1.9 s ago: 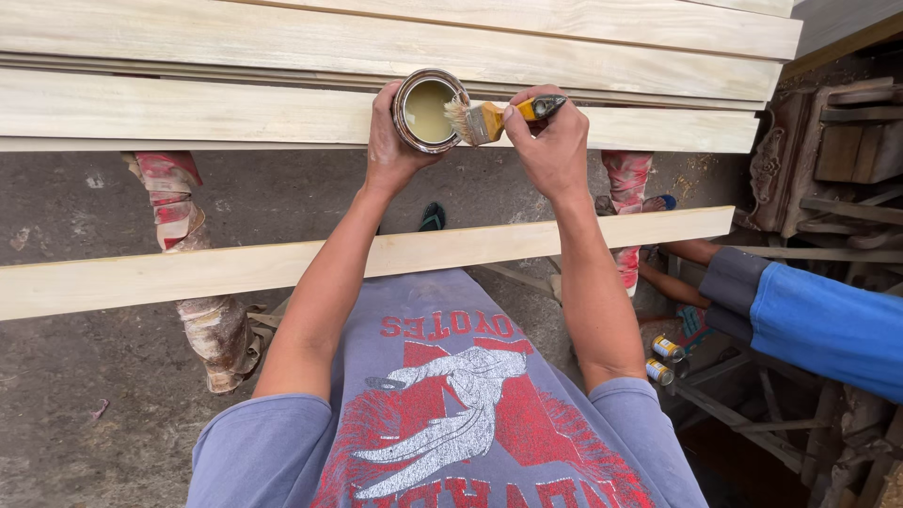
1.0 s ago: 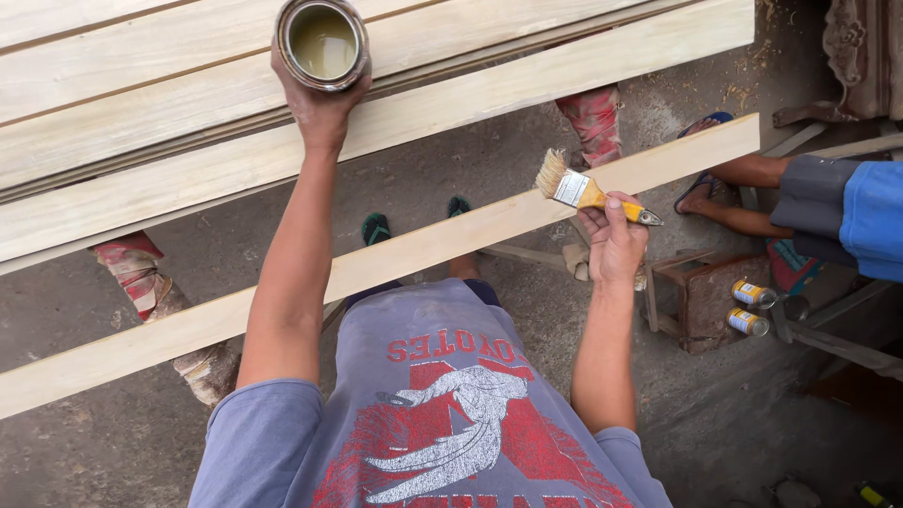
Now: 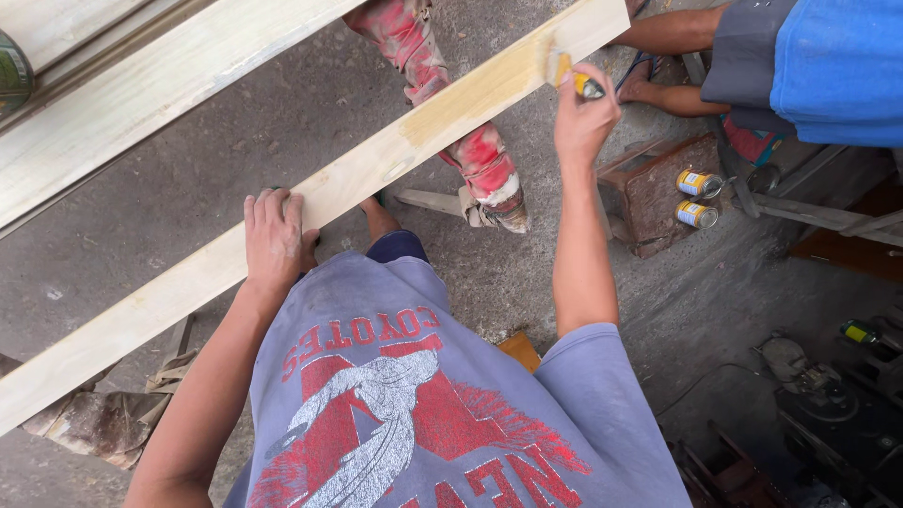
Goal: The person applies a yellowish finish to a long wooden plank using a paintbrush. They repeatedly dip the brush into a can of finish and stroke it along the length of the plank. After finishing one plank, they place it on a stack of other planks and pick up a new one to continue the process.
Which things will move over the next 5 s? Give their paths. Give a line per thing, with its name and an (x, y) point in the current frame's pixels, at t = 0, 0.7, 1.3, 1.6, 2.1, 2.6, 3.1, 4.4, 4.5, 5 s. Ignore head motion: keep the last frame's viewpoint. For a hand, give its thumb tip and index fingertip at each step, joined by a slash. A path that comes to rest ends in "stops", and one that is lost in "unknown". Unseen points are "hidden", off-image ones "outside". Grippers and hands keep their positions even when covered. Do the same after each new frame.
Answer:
yellow-handled paintbrush: (570, 75) (560, 74) (676, 71) (592, 114) (432, 203) (451, 159) (415, 166) (294, 261) (249, 286) (288, 258)
left hand: (313, 242)/(297, 199) (312, 236)/(297, 199) (312, 232)/(297, 197) (314, 236)/(301, 200) (302, 252)/(289, 215) (216, 320)/(186, 283) (200, 306)/(174, 271) (189, 313)/(154, 276) stops
right hand: (559, 76)/(566, 67) (576, 78)/(582, 69) (682, 64)/(689, 62) (588, 122)/(596, 108) (430, 220)/(434, 208) (443, 172)/(450, 157) (416, 166)/(422, 158) (299, 271)/(290, 256) (254, 301)/(249, 291) (300, 264)/(298, 254)

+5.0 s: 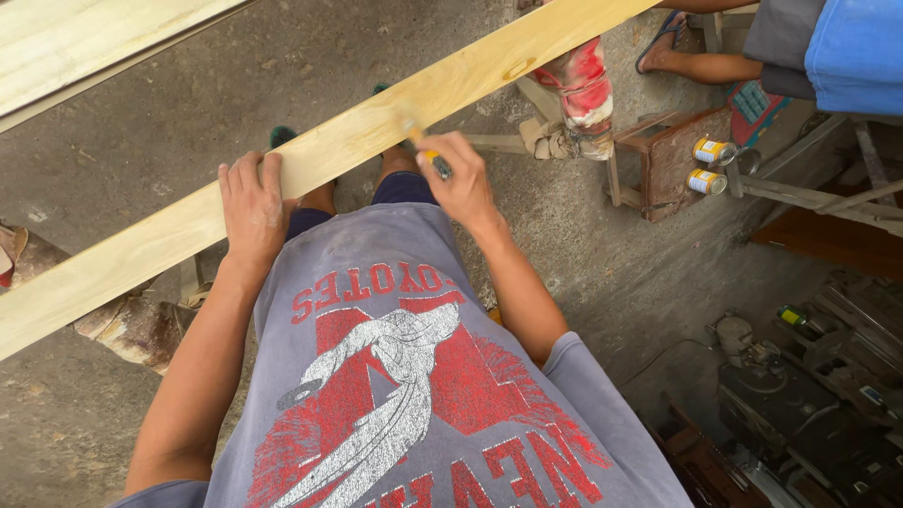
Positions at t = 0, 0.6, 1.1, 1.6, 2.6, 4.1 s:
yellow-handled paintbrush: (423, 145) (456, 86) outside outside outside (251, 202)
left hand: (293, 207)/(273, 158) (272, 199)/(246, 154) (173, 37)/(163, 52) outside outside (34, 295)/(43, 280)
right hand: (435, 151)/(436, 141) (474, 98)/(472, 89) outside outside outside (264, 205)/(267, 187)

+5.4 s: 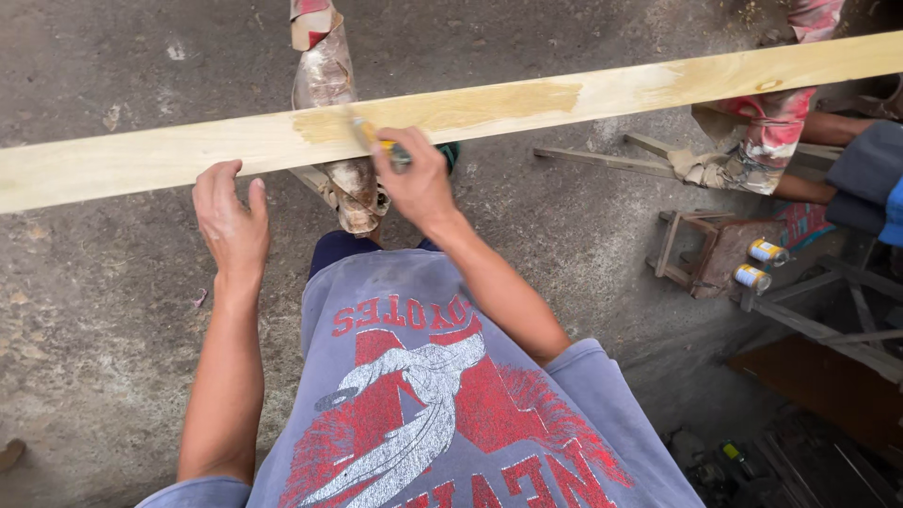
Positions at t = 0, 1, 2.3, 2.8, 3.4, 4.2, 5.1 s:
yellow-handled paintbrush: (374, 138) (619, 88) (364, 147) (294, 152) (539, 73) (757, 35) (606, 72)
left hand: (256, 183)/(236, 160) (300, 171)/(302, 159) (288, 159)/(274, 129) (204, 172)/(190, 150) (205, 161)/(197, 145) (325, 172)/(294, 135) (283, 168)/(233, 137)
right hand: (379, 151)/(381, 137) (626, 102)/(628, 97) (366, 161)/(371, 147) (293, 164)/(296, 150) (538, 79)/(547, 73) (749, 38)/(762, 29) (607, 79)/(610, 69)

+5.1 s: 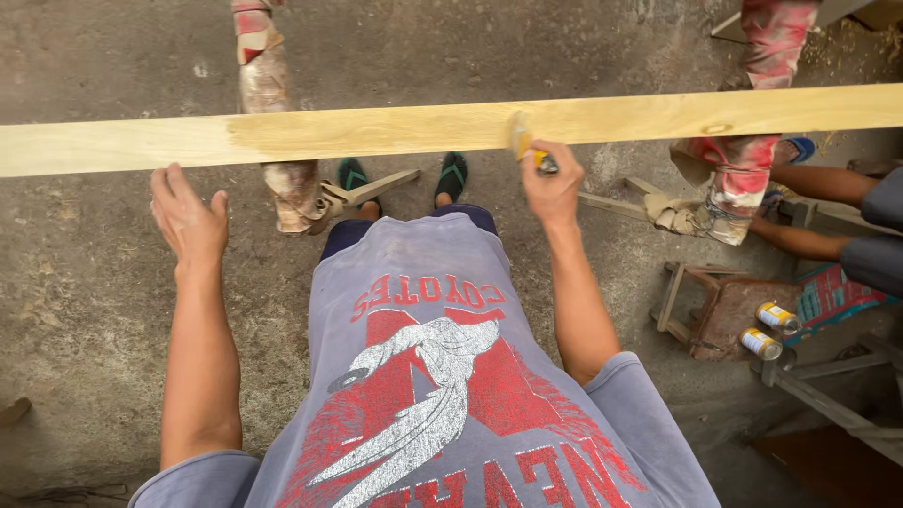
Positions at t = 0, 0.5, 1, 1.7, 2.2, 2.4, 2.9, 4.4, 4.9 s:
yellow-handled paintbrush: (531, 147) (296, 151) (669, 162) outside outside outside outside (360, 63) (197, 77)
left hand: (222, 199)/(174, 168) (243, 167)/(221, 140) (237, 175)/(219, 159) (389, 151)/(376, 150) (349, 207)/(344, 238) (357, 210)/(351, 242) (364, 205)/(358, 233) (258, 328)/(250, 325) (165, 270)/(150, 263)
right hand: (531, 153)/(536, 144) (302, 166)/(305, 150) (674, 155)/(677, 155) outside outside outside outside (372, 58)/(377, 50) (198, 82)/(206, 76)

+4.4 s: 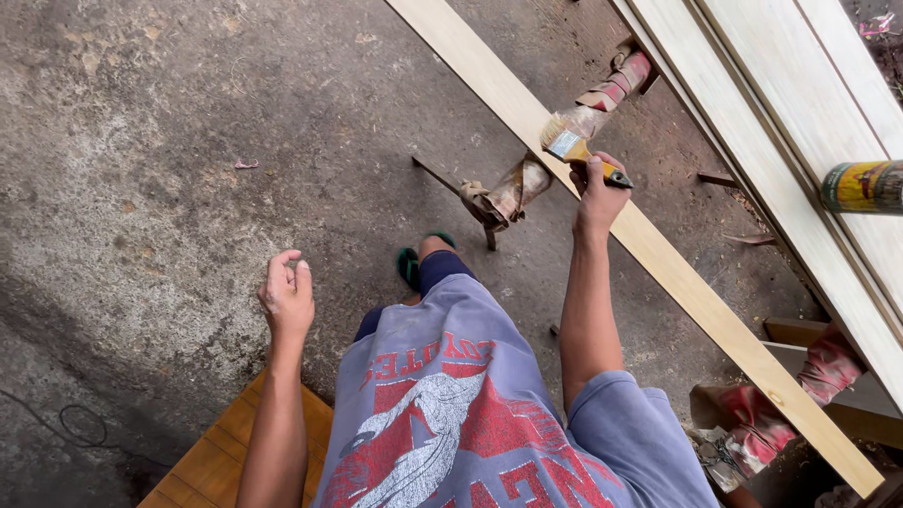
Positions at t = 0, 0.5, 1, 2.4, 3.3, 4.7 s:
yellow-handled paintbrush: (581, 154) (468, 53) (485, 96) outside (492, 116) outside
left hand: (304, 267)/(298, 257) (278, 150)/(270, 132) outside outside outside outside
right hand: (597, 160)/(599, 157) (468, 58)/(473, 59) (485, 95)/(491, 96) outside (484, 110)/(493, 112) outside

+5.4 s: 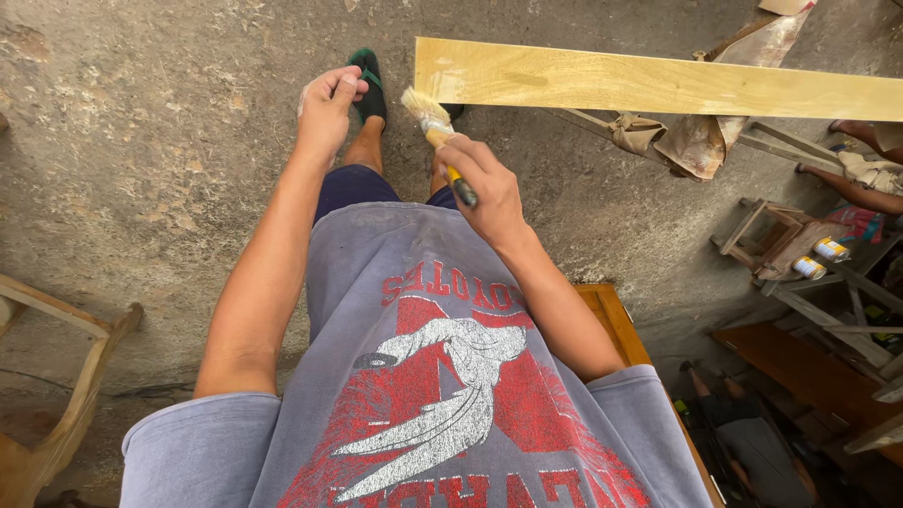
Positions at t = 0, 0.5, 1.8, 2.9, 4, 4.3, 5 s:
yellow-handled paintbrush: (442, 143) (482, 122) (639, 130) (794, 215) (836, 200) (898, 152) outside
long narrow wooden plank: (684, 86) (684, 86) (684, 86) (684, 86) (805, 64) (735, 56) (711, 76)
left hand: (350, 73)/(358, 70) (348, 75)/(356, 72) (360, 86)/(353, 64) (688, 143)/(698, 125) (770, 70)/(781, 62) (731, 57)/(735, 48) (711, 63)/(718, 48)
right hand: (446, 167)/(441, 146) (472, 120)/(480, 112) (630, 131)/(637, 127) (788, 219)/(794, 218) (840, 208)/(833, 205) (902, 158)/(896, 157) outside

